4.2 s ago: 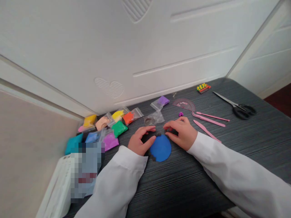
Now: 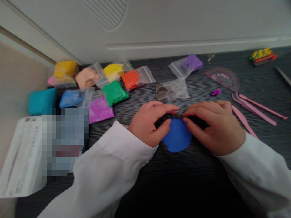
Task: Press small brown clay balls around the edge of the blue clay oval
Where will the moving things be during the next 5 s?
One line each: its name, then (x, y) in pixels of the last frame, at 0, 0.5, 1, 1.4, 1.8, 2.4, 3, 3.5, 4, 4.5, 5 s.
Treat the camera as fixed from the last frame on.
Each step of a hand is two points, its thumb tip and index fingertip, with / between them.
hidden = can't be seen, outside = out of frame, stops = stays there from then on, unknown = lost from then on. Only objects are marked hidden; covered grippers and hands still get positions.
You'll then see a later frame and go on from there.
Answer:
small brown clay ball: hidden hidden (221, 134) (218, 135) (225, 130) (227, 122) hidden hidden (222, 123) (224, 127) (228, 124)
left hand: (168, 122)/(179, 110) (165, 120)/(176, 108) (167, 120)/(174, 106) (167, 117)/(173, 105) (166, 114)/(171, 104) (159, 105)/(162, 97) (144, 95)/(151, 90) (141, 94)/(149, 89) stops
right hand: (188, 120)/(185, 116) (200, 120)/(196, 115) unknown

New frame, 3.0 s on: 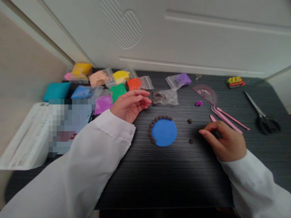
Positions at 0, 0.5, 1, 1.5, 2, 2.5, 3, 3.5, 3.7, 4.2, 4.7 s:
small brown clay ball: hidden hidden (199, 126) (200, 129) (202, 126) (203, 127) (203, 127) (208, 125) (209, 124) hidden hidden
right hand: (202, 132)/(205, 131) (202, 134)/(206, 134) (204, 131)/(203, 122) (203, 132)/(203, 127) (206, 132)/(205, 125) (206, 132)/(206, 127) (207, 131)/(208, 126) (215, 128)/(211, 131) (211, 128)/(212, 124) (207, 131)/(214, 128) (215, 129)/(210, 127)

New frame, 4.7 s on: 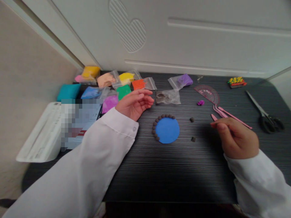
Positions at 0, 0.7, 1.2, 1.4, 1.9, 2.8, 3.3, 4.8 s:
small brown clay ball: hidden (208, 124) (196, 141) (178, 162) (180, 163) hidden hidden hidden
left hand: (143, 96)/(150, 93) (144, 96)/(150, 93) (144, 97)/(147, 92) (144, 125)/(151, 117) (177, 165)/(179, 154) (180, 167)/(180, 165) (167, 165)/(168, 160) (186, 174)/(174, 174)
right hand: (216, 126)/(211, 124) (211, 129)/(212, 123) (199, 147)/(197, 140) (182, 164)/(180, 158) (203, 167)/(197, 155) (212, 162)/(203, 154) (211, 162)/(202, 154) (201, 132)/(196, 126)

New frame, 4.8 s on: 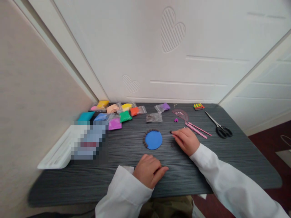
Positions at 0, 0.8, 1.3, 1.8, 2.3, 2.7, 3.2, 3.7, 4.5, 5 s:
small brown clay ball: hidden hidden hidden hidden hidden hidden hidden (166, 168) (161, 175) (169, 156)
left hand: (166, 169)/(159, 173) (163, 162)/(161, 162) (164, 164)/(159, 163) (162, 162)/(164, 158) (164, 164)/(161, 160) (163, 163)/(164, 160) (166, 166)/(166, 161) (156, 162)/(159, 158) (149, 157)/(152, 155) (147, 156)/(151, 155)
right hand: (175, 139)/(172, 134) (178, 135)/(174, 130) (180, 133)/(176, 129) unknown

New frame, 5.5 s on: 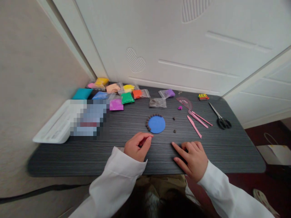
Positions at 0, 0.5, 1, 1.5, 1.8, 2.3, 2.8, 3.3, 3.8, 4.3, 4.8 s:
small brown clay ball: (172, 144) (171, 140) (171, 146) (170, 140) (172, 141) (170, 139) (172, 139) (168, 143) (172, 140) (173, 143) (169, 139)
right hand: (175, 157)/(172, 142) (175, 158)/(173, 143) (175, 157)/(171, 143) (173, 154)/(171, 140) (174, 149)/(172, 141) (172, 146)/(170, 139) (175, 152)/(171, 141) (174, 152)/(169, 141) (175, 149)/(172, 138) (176, 149)/(172, 142) (174, 151)/(171, 140)

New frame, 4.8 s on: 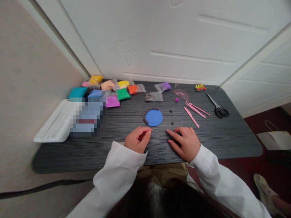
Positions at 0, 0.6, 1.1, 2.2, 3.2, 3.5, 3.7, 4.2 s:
small brown clay ball: (167, 132) (167, 132) (167, 127) (162, 110) (158, 109) stops
left hand: (151, 132)/(153, 132) (151, 132)/(153, 132) (123, 93)/(125, 91) (147, 104)/(149, 105) (151, 108)/(155, 106) stops
right hand: (173, 143)/(169, 133) (171, 138)/(170, 130) (169, 129)/(167, 126) (164, 112)/(162, 109) (160, 110)/(159, 108) (160, 111)/(158, 108) (160, 110)/(159, 109) (162, 110)/(161, 107)

